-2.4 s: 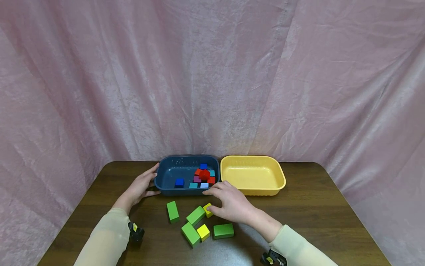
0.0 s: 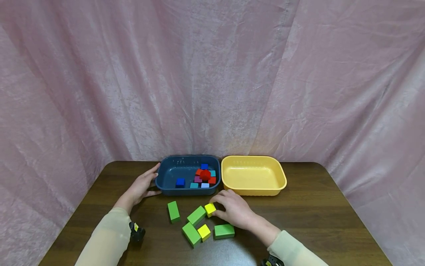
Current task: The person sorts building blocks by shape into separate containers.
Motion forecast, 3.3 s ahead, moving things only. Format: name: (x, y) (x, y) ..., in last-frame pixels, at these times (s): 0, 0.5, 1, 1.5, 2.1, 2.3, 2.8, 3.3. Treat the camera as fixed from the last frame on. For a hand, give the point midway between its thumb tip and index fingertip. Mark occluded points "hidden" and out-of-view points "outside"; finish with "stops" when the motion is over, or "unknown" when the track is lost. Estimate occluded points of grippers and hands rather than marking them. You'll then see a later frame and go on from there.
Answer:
yellow cube: (211, 210) (210, 207) (210, 198) (210, 188) (206, 176) (205, 173) (202, 168) (199, 165)
right hand: (209, 208) (210, 205) (210, 195) (209, 187) (206, 175) (204, 172) (201, 167) (199, 165)

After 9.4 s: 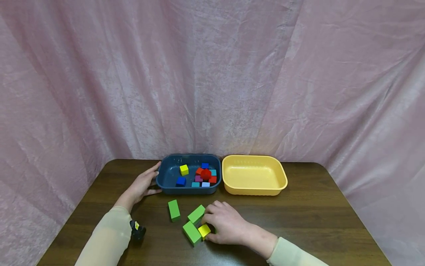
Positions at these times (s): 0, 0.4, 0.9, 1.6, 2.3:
yellow cube: (205, 232) (205, 232) (204, 225) (204, 210) (203, 187)
right hand: (203, 231) (203, 230) (202, 224) (203, 209) (201, 187)

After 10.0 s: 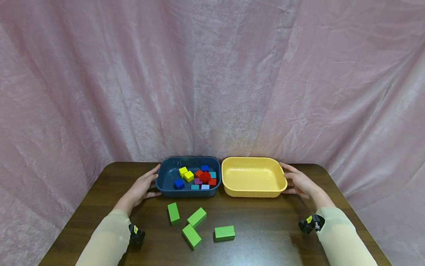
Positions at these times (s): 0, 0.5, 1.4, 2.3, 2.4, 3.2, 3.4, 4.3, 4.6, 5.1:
green rectangular block: (224, 233) (224, 233) (224, 233) (224, 233) (224, 233) (224, 233) (224, 233) (225, 232) (225, 228) (225, 216)
left hand: (158, 169) (158, 169) (148, 157) (204, 201) (208, 207) (219, 230) (218, 234) (219, 235) (220, 230) (219, 218)

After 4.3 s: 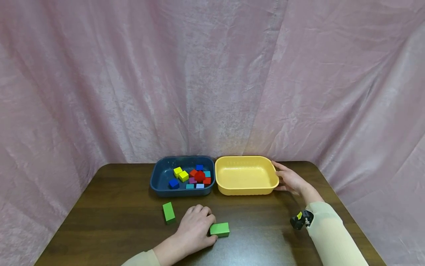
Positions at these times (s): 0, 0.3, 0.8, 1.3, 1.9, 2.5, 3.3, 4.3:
green rectangular block: (220, 230) (220, 226) (220, 213) (218, 201) (222, 189) (227, 179) (229, 172) (231, 186)
left hand: (214, 232) (214, 227) (214, 215) (212, 203) (216, 191) (221, 180) (224, 172) (223, 168)

